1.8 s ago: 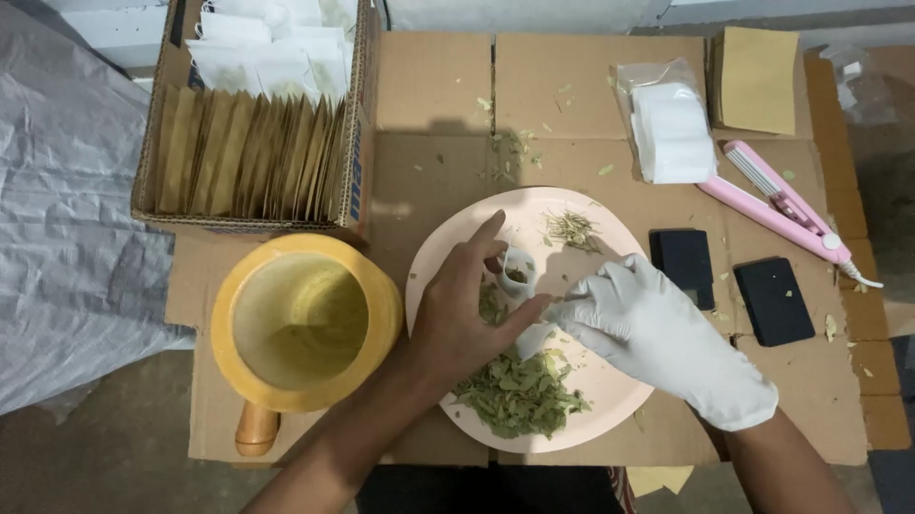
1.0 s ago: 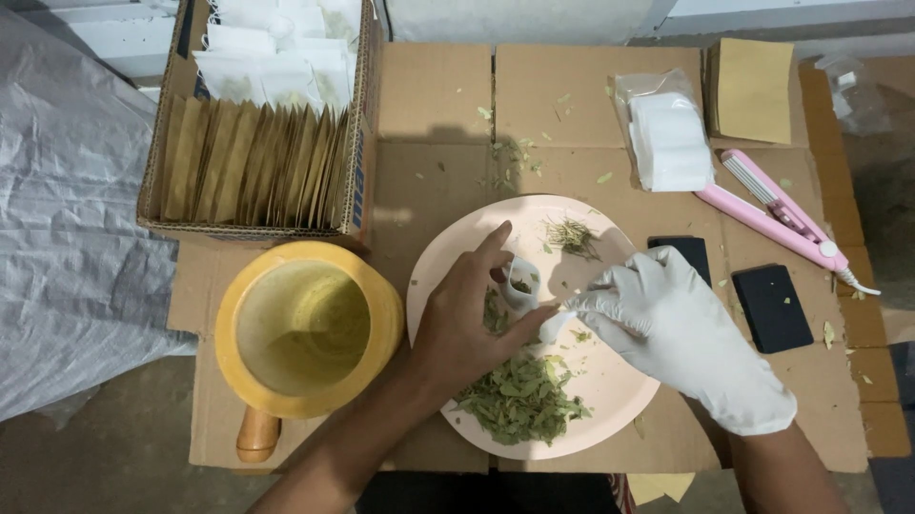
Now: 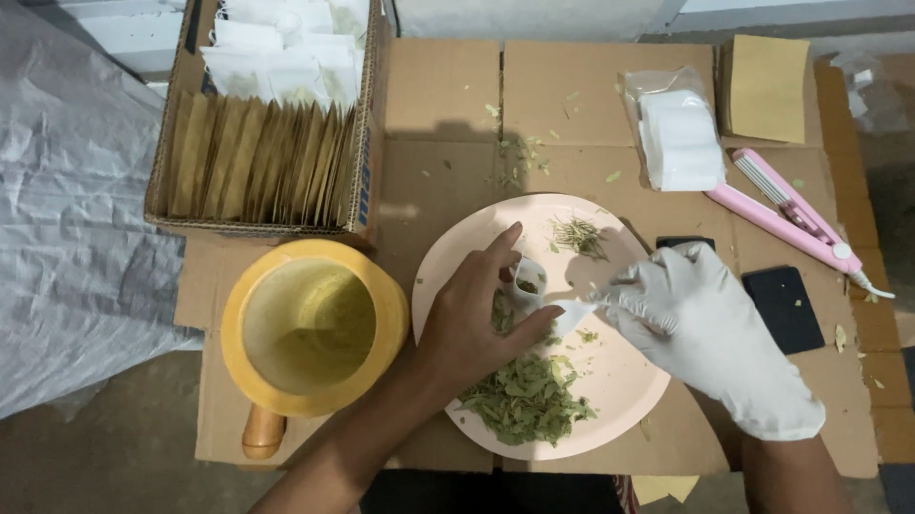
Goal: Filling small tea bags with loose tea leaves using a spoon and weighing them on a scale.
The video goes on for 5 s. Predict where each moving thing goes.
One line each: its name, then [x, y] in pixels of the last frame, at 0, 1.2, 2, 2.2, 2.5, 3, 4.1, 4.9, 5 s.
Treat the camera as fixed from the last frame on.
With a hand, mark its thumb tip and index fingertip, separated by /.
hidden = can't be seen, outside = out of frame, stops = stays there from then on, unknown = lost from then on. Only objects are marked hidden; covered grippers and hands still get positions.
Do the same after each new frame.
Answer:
white plastic spoon: [579, 310] [553, 334] [567, 325] [590, 325] [614, 294] [578, 274] [589, 278] [534, 328] [536, 328]
small white tea bag: [528, 286] [527, 287] [527, 285] [526, 287] [528, 288] [520, 297] [521, 298] [513, 271] [516, 272]
left hand: [553, 317]/[516, 232] [553, 319]/[516, 233] [551, 317]/[514, 232] [553, 318]/[513, 229] [551, 318]/[514, 229] [553, 320]/[515, 235] [555, 321]/[522, 241] [544, 298]/[509, 215] [542, 296]/[513, 221]
right hand: [622, 301]/[626, 292] [591, 311]/[585, 321] [608, 312]/[591, 311] [639, 304]/[608, 310] [671, 282]/[656, 280] [633, 254]/[653, 273] [659, 265]/[614, 255] [562, 321]/[582, 319] [568, 320]/[583, 322]

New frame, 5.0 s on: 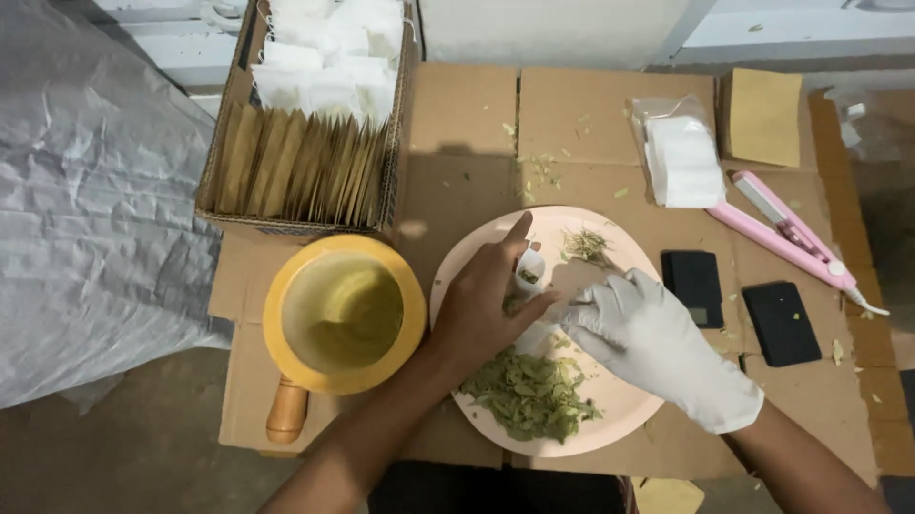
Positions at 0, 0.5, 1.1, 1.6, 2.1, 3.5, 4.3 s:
white plastic spoon: [545, 328] [546, 337] [559, 331] [570, 324] [584, 308] [601, 269] [563, 287]
small white tea bag: [529, 273] [530, 275] [529, 276] [528, 277] [526, 276] [532, 286] [532, 295]
left hand: [553, 296]/[527, 225] [557, 300]/[532, 229] [557, 299]/[515, 218] [555, 299]/[514, 218] [555, 300]/[513, 217] [560, 311]/[526, 223] [560, 316]/[526, 235]
right hand: [576, 322]/[589, 323] [574, 327]/[585, 333] [594, 318]/[600, 325] [603, 311]/[610, 322] [621, 298]/[611, 296] [654, 254]/[652, 267] [664, 225]/[652, 278]

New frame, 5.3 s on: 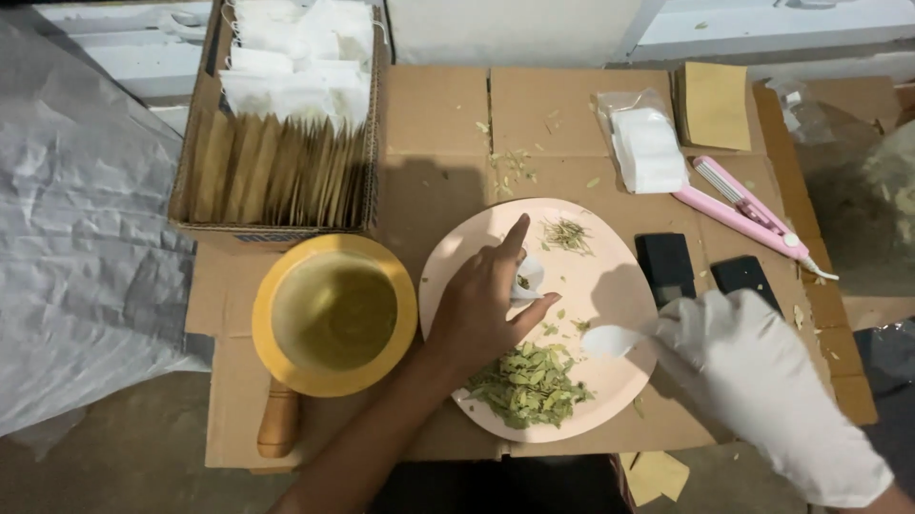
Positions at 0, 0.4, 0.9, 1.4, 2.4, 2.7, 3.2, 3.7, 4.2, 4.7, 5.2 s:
white plastic spoon: [623, 338] [574, 351] [579, 344] [577, 339] [597, 323] [609, 294] [581, 269] [576, 274] [579, 274] [572, 275] [613, 259]
right hand: [646, 346]/[688, 332] [599, 352]/[614, 343] [605, 348]/[616, 340] [609, 341]/[620, 334] [641, 328]/[662, 332] [661, 298]/[656, 290] [626, 266]/[650, 267] [616, 262]/[626, 255] [598, 255]/[648, 275] [588, 257]/[657, 301] [646, 232]/[700, 287]

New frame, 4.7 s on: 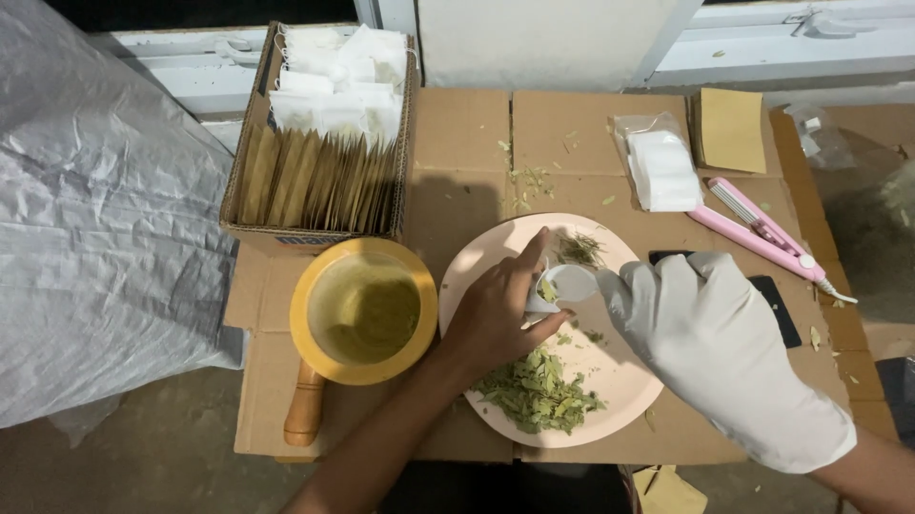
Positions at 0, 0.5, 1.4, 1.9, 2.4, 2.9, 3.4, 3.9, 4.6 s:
white plastic spoon: [585, 283] [625, 270] [585, 352] [587, 348] [593, 343] [587, 346] [583, 355] [597, 352] [608, 281]
right hand: [600, 267]/[665, 310] [656, 246]/[708, 299] [614, 354]/[612, 343] [620, 350]/[607, 336] [627, 347]/[623, 332] [616, 350]/[616, 337] [609, 360]/[607, 343] [626, 355]/[617, 343] [654, 277]/[652, 280]

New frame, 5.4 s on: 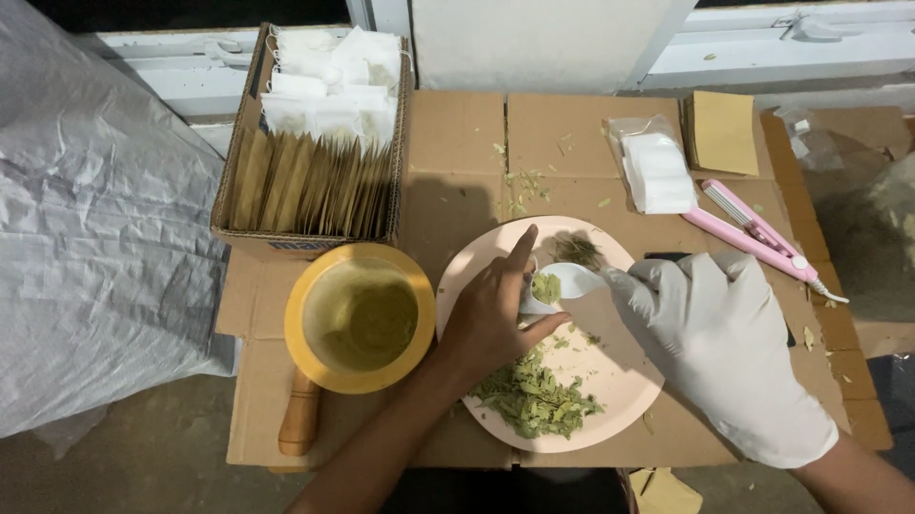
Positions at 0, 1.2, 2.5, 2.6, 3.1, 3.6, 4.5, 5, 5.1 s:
white plastic spoon: [588, 281] [604, 320] [586, 362] stops
small white tea bag: [539, 296] [537, 282] [563, 318] [561, 312] [568, 312] [563, 294] [556, 307] [560, 317] [561, 319]
left hand: [564, 320]/[530, 229] [536, 294]/[530, 227] [551, 297]/[544, 243] [547, 293]/[546, 242] [556, 296]/[557, 258] [547, 288]/[549, 253] [537, 281]/[542, 282] [561, 291]/[554, 289] [560, 293]/[554, 294]
right hand: [624, 269]/[600, 237] [644, 329]/[668, 313] [569, 299]/[571, 290] [566, 296]/[566, 285] [569, 299]/[574, 288] [571, 289]/[570, 271] [571, 292]/[573, 283] [562, 300]/[565, 288] [563, 299]/[566, 289]

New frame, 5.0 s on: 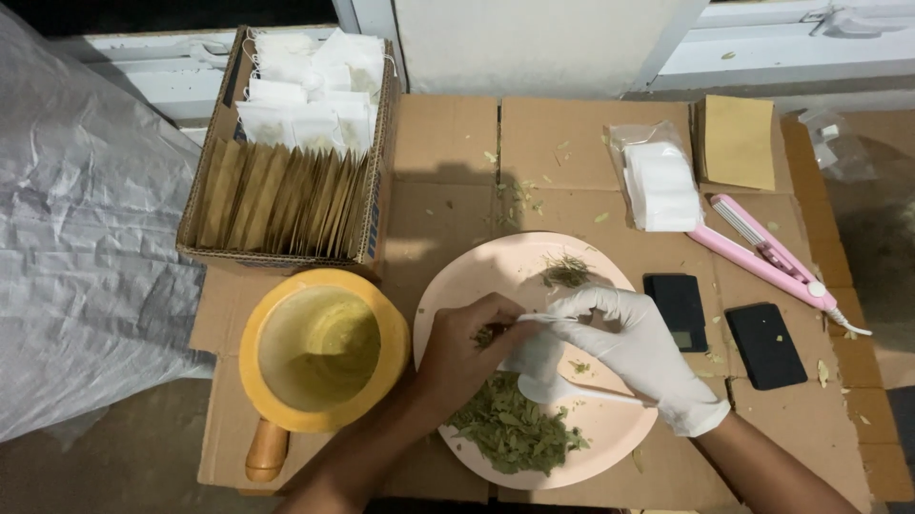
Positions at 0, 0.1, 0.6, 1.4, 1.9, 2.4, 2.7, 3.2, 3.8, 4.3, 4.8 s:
small white tea bag: [535, 346] [536, 347] [539, 345] [551, 338] [370, 185] [311, 83] [322, 103] [330, 115] [329, 108] [330, 99] outside
left hand: [535, 319]/[529, 315] [534, 321]/[530, 320] [533, 320]/[539, 311] [543, 365]/[518, 358] [340, 224]/[353, 240] [308, 97]/[304, 82] [321, 118]/[312, 113] [316, 119]/[320, 113] [321, 114]/[320, 106] [313, 106]/[321, 97] outside
right hand: [539, 326]/[543, 314] [540, 325]/[544, 314] [542, 325]/[547, 315] [564, 342]/[561, 309] [387, 195]/[399, 212] [325, 93]/[329, 91] [343, 119]/[349, 116] [366, 130]/[365, 127] [365, 112]/[359, 122] [348, 100]/[351, 92] [612, 109]/[610, 89]

